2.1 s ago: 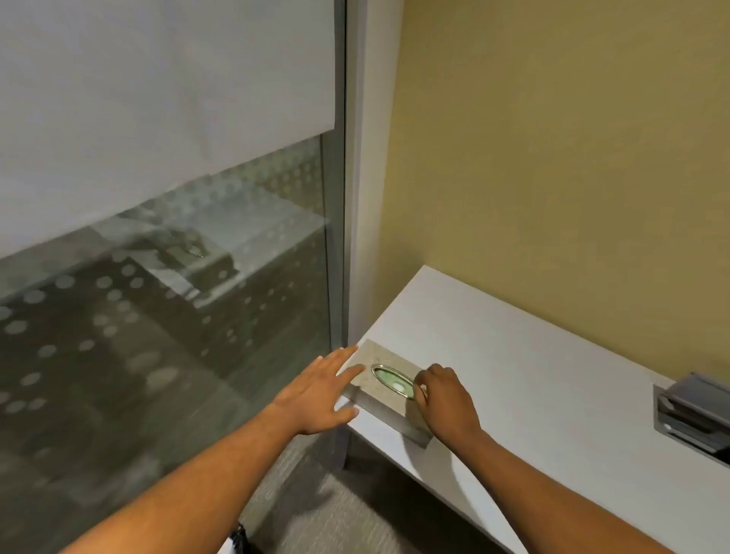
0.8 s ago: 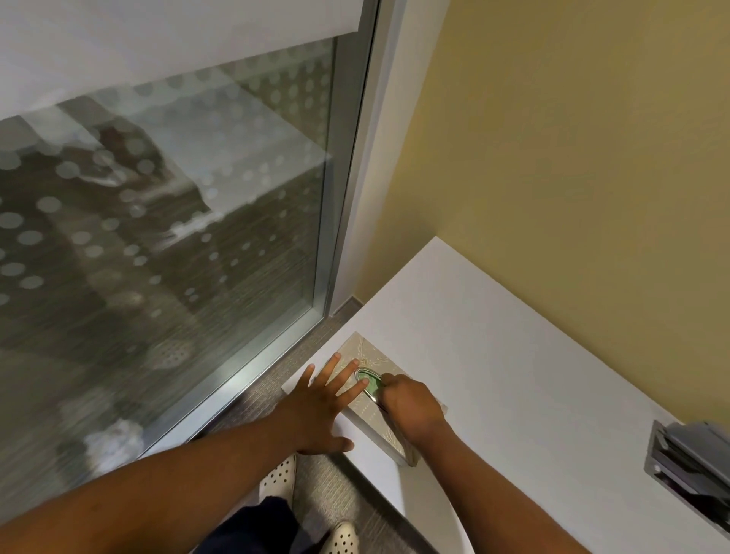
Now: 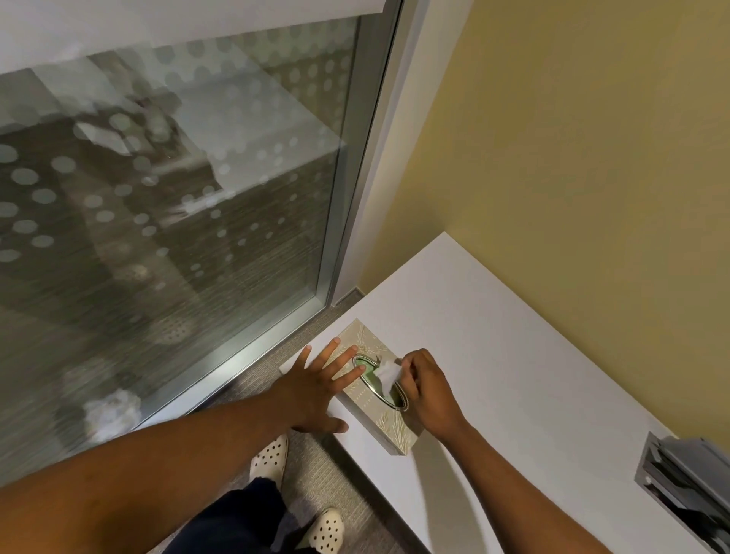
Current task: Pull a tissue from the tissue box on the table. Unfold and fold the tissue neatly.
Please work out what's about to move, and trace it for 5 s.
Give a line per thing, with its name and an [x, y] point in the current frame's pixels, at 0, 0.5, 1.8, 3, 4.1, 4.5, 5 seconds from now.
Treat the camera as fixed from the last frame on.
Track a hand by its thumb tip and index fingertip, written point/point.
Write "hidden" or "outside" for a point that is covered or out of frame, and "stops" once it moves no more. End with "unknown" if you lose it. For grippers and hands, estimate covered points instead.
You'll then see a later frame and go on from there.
white paper tissue: [388, 375] [387, 371] [315, 411] outside outside hidden hidden
left hand: [347, 423]/[360, 362] [401, 355]/[406, 362] [289, 409]/[316, 392] outside outside unknown
right hand: [406, 366]/[404, 375] [401, 370]/[394, 372] [310, 428]/[314, 420] outside unknown

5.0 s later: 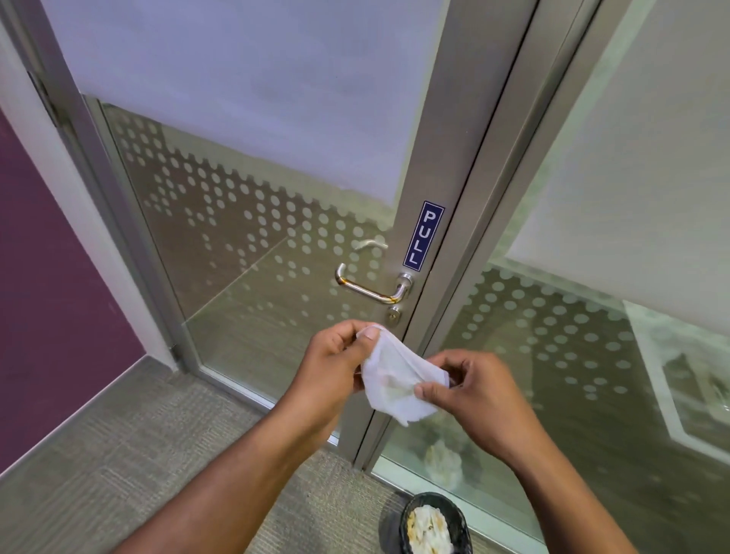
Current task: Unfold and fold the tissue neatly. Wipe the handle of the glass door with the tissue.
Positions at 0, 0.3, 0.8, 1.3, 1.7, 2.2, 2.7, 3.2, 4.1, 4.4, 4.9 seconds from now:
white paper tissue: [399, 377] [392, 341] [393, 296] [385, 286] [375, 279] [372, 303] [364, 280] [353, 285] [350, 291] [334, 278] [332, 273]
left hand: [373, 330]/[388, 340] [404, 335]/[389, 328] [353, 303]/[363, 301] [346, 264]/[361, 268] [338, 247]/[354, 253] [337, 279]/[346, 264] [340, 257]/[336, 260] [345, 264]/[337, 255] [388, 229]/[406, 196] stops
right hand: [416, 387]/[418, 385] [423, 337]/[410, 334] [439, 301]/[437, 299] [418, 289]/[410, 280] [417, 265]/[394, 263] [381, 296]/[397, 273] [399, 284]/[399, 291] [370, 292]/[364, 280] [367, 308]/[360, 285] [337, 281]/[338, 271] [336, 277]/[338, 268]

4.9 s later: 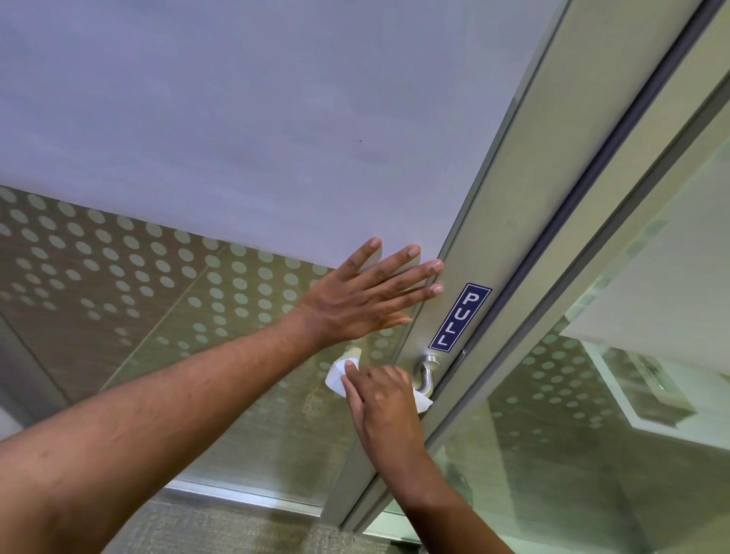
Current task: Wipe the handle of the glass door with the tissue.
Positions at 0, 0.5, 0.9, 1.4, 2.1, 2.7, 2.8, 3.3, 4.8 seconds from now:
white paper tissue: [342, 375] [368, 389] [385, 390] [412, 393] [366, 399] [348, 382] [350, 384] [411, 412] [387, 444]
right hand: [348, 379]/[349, 367] [376, 394]/[374, 383] [406, 398]/[404, 384] [432, 387]/[434, 380] [370, 403]/[370, 384] [348, 391]/[349, 369] [349, 393]/[350, 372] [422, 393]/[413, 388] [391, 443]/[386, 424]

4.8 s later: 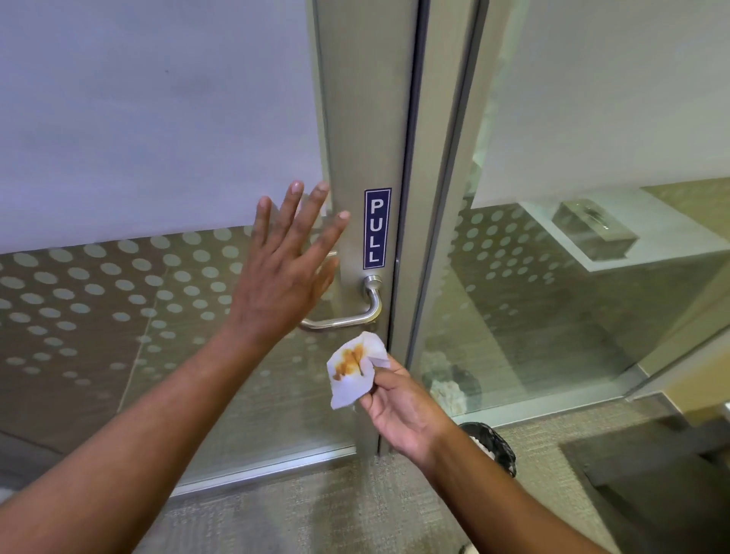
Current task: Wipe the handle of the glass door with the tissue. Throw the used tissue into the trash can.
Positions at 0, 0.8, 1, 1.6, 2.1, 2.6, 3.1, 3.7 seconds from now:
white paper tissue: [355, 368] [560, 311] [590, 316] [633, 323] [654, 312] [636, 322] [580, 345] hidden
left hand: [329, 249]/[332, 207] [531, 323]/[531, 308] [565, 314]/[582, 302] [624, 318]/[618, 308] [653, 322]/[650, 305] [619, 328]/[636, 317] [567, 348]/[577, 345] [521, 400]/[527, 387]
right hand: [357, 365]/[349, 351] [587, 307]/[591, 287] [622, 322]/[614, 305] [651, 326]/[664, 321] [663, 309]/[660, 299] [644, 329]/[641, 309] [591, 353]/[583, 342] [540, 445]/[530, 421]

